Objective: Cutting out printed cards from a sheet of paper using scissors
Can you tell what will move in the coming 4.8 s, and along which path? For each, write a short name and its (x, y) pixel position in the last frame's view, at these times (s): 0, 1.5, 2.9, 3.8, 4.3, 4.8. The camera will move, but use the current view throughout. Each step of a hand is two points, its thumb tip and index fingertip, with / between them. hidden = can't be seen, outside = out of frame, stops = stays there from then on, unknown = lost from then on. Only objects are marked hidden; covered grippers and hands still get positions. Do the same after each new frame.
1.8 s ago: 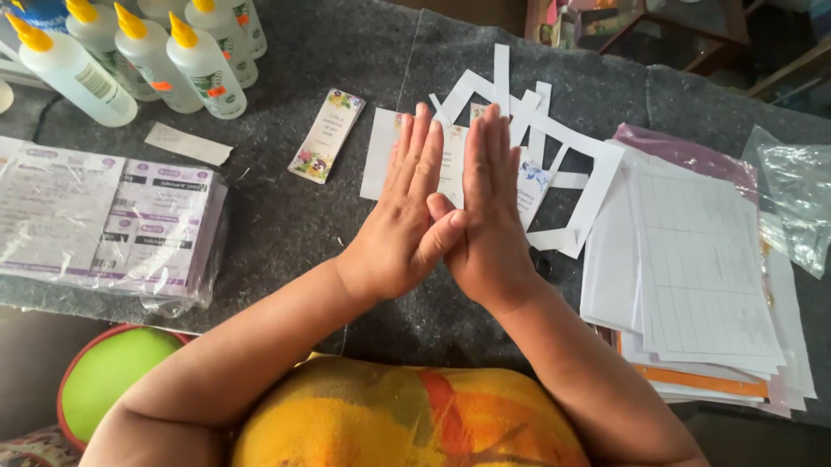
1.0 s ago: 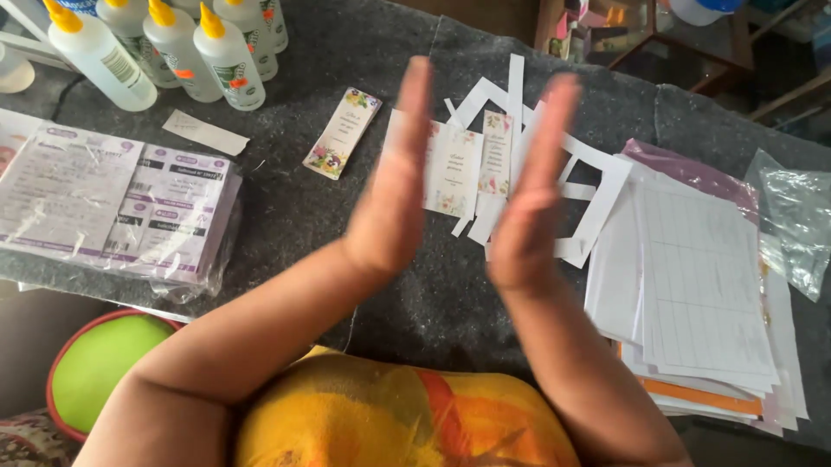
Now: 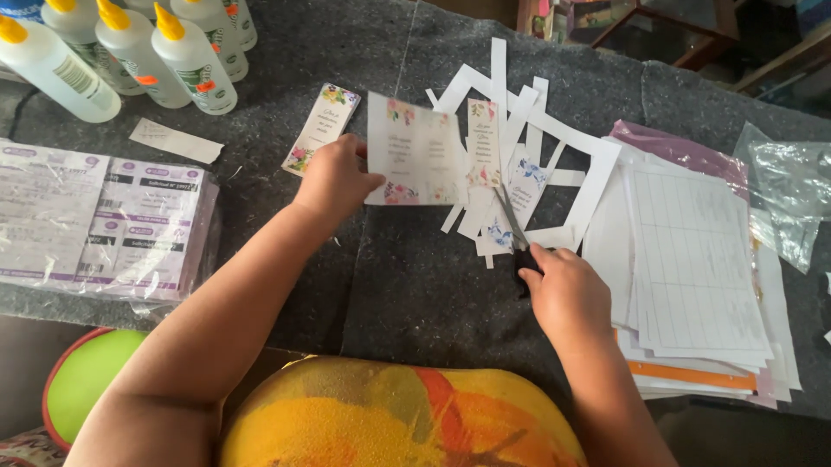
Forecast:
floral printed card sheet: (415, 153) (434, 116) (415, 99) (419, 105) stops
black-handled scissors: (518, 241) (438, 385) (483, 206) stops
left hand: (386, 182)/(362, 160) (391, 154)/(399, 145) (376, 140)/(379, 137) (380, 145)/(384, 137) stops
right hand: (524, 277)/(534, 252) (488, 388)/(451, 377) (483, 230)/(472, 206) stops

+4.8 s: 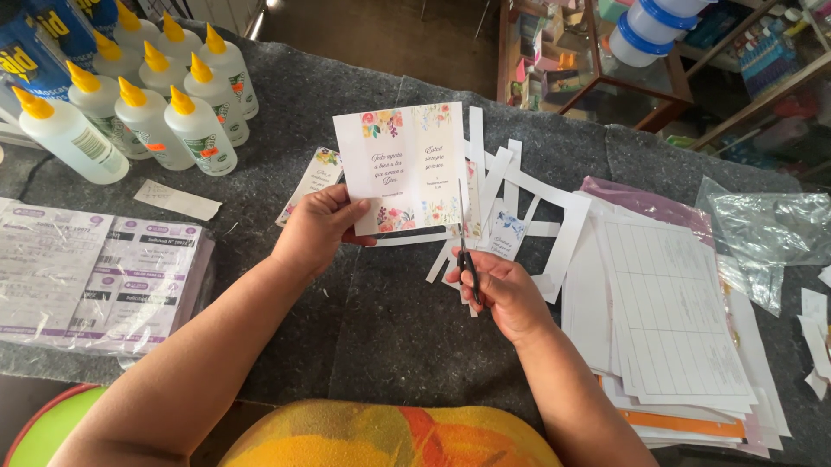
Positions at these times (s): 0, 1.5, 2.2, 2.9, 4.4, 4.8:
floral printed card sheet: (401, 169) (410, 180) (409, 178) (409, 178) (414, 186) (411, 189)
left hand: (369, 202)/(373, 195) (374, 208)/(380, 201) (375, 208)/(380, 200) (375, 211)/(381, 199) (382, 217)/(387, 204) (372, 199)/(378, 194)
right hand: (463, 275)/(454, 254) (462, 275)/(456, 252) (462, 269)/(459, 246) (460, 267)/(460, 246) (461, 253)/(468, 242) (457, 256)/(463, 243)

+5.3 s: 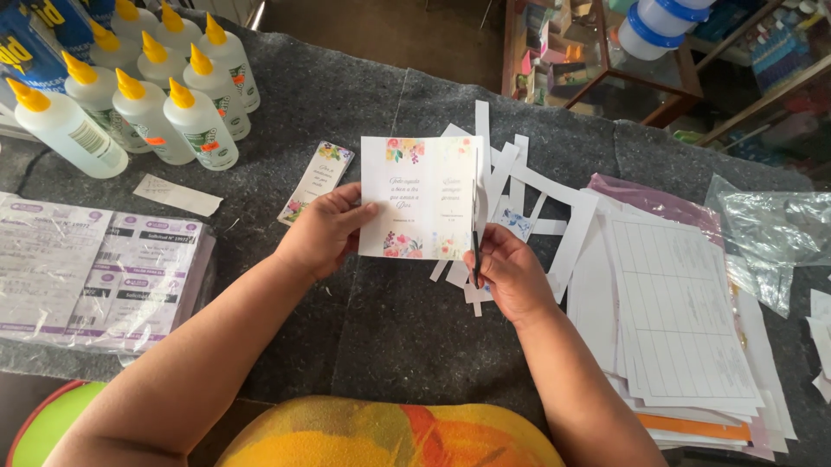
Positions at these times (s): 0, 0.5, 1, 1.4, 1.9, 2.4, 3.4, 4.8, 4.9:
floral printed card sheet: (419, 197) (421, 201) (423, 206) (424, 205) (422, 205) (423, 207) (394, 166) stops
black-handled scissors: (475, 226) (480, 235) (482, 244) (483, 244) (482, 246) (481, 250) (440, 249) stops
left hand: (382, 204)/(387, 191) (386, 211)/(391, 201) (387, 215)/(394, 204) (384, 216)/(392, 205) (383, 217)/(390, 205) (385, 216)/(391, 206) (362, 188)/(368, 182) stops
right hand: (466, 256)/(471, 235) (471, 256)/(472, 236) (476, 251)/(473, 231) (476, 252)/(475, 236) (472, 250)/(472, 234) (472, 248)/(473, 236) (446, 279)/(437, 266) stops

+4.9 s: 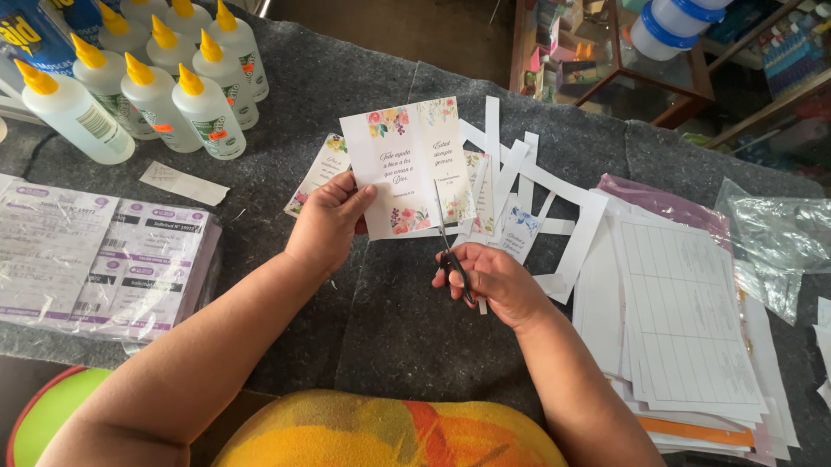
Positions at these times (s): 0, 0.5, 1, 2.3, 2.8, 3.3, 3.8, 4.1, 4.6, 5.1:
floral printed card sheet: (406, 167) (407, 167) (404, 164) (401, 163) (413, 176) (422, 184) (420, 182) (419, 182) (420, 183) (421, 194)
left hand: (376, 186)/(380, 178) (377, 186)/(381, 177) (375, 182)/(380, 173) (375, 183)/(379, 170) (380, 195)/(384, 185) (393, 203)/(398, 194) (394, 201)/(397, 192) (394, 201)/(395, 193) (393, 200)/(395, 191) (397, 206)/(401, 196)
right hand: (452, 277)/(442, 265) (451, 278)/(442, 265) (450, 278)/(447, 266) (445, 274)/(448, 262) (463, 272)/(453, 271) (447, 268)/(445, 252) (444, 266)/(447, 252) (442, 264)/(449, 253) (441, 263)/(445, 253) (461, 270)/(450, 264)

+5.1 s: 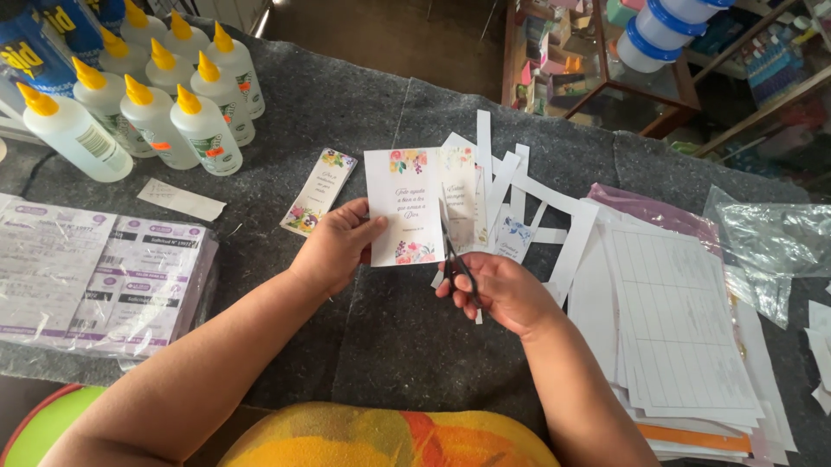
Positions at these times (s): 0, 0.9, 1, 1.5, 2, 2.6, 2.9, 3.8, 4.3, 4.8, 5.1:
floral printed card sheet: (415, 206) (419, 219) (420, 219) (420, 220) (419, 224) (414, 219) (375, 177) stops
narrow pale floral card: (461, 197) (466, 202) (467, 202) (465, 203) (472, 204) (461, 217) stops
left hand: (392, 219)/(396, 208) (401, 230)/(406, 217) (402, 231)/(406, 217) (404, 230)/(407, 216) (405, 234)/(410, 224) (399, 229)/(405, 221) (366, 195)/(372, 187) (374, 200)/(379, 192) (374, 197)/(378, 190) (371, 195)/(374, 187) (370, 195)/(372, 185)
right hand: (456, 280)/(445, 275) (448, 273)/(445, 255) (446, 272)/(445, 254) (445, 270)/(447, 254) (450, 267)/(450, 251) (452, 264)/(453, 249) (449, 283)/(438, 267) (444, 291)/(435, 278) stops

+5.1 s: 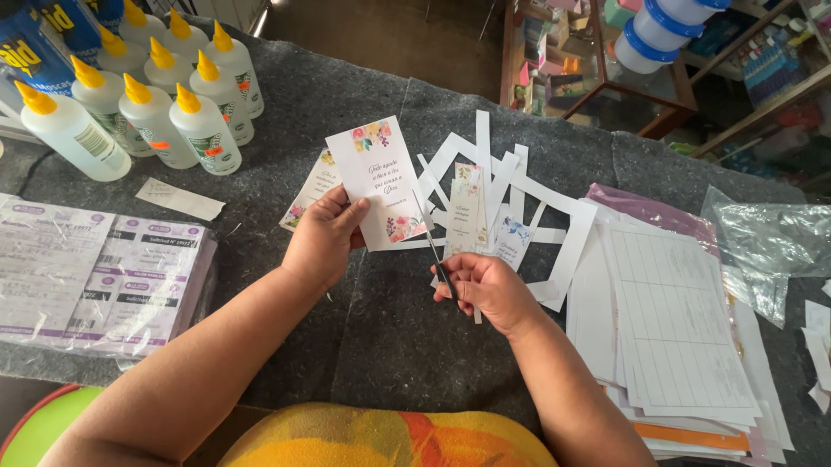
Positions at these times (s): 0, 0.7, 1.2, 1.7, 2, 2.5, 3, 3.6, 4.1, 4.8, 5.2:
floral printed card sheet: (378, 183) (377, 182) (398, 199) (400, 206) (400, 205) (400, 205) (403, 208) (412, 225) (412, 223) (411, 224) (417, 232)
black-handled scissors: (434, 250) (435, 250) (437, 253) (443, 254) (443, 254) (444, 254) (444, 253) (450, 261) stops
left hand: (370, 195)/(372, 185) (369, 196)/(371, 184) (384, 212)/(388, 202) (391, 219)/(395, 212) (392, 218)/(396, 210) (390, 219)/(396, 209) (393, 223)/(397, 213) (401, 236)/(406, 225) (403, 236)/(408, 224) (403, 237)/(408, 226) (407, 243)/(413, 234)
right hand: (438, 291)/(438, 275) (433, 288)/(436, 273) (435, 288)/(435, 267) (437, 284)/(438, 268) (435, 282)/(439, 270) (434, 280)/(439, 269) (434, 281)/(439, 263) (444, 276)/(447, 244) (442, 275)/(446, 250) (441, 273)/(446, 248) (443, 270)/(450, 244)

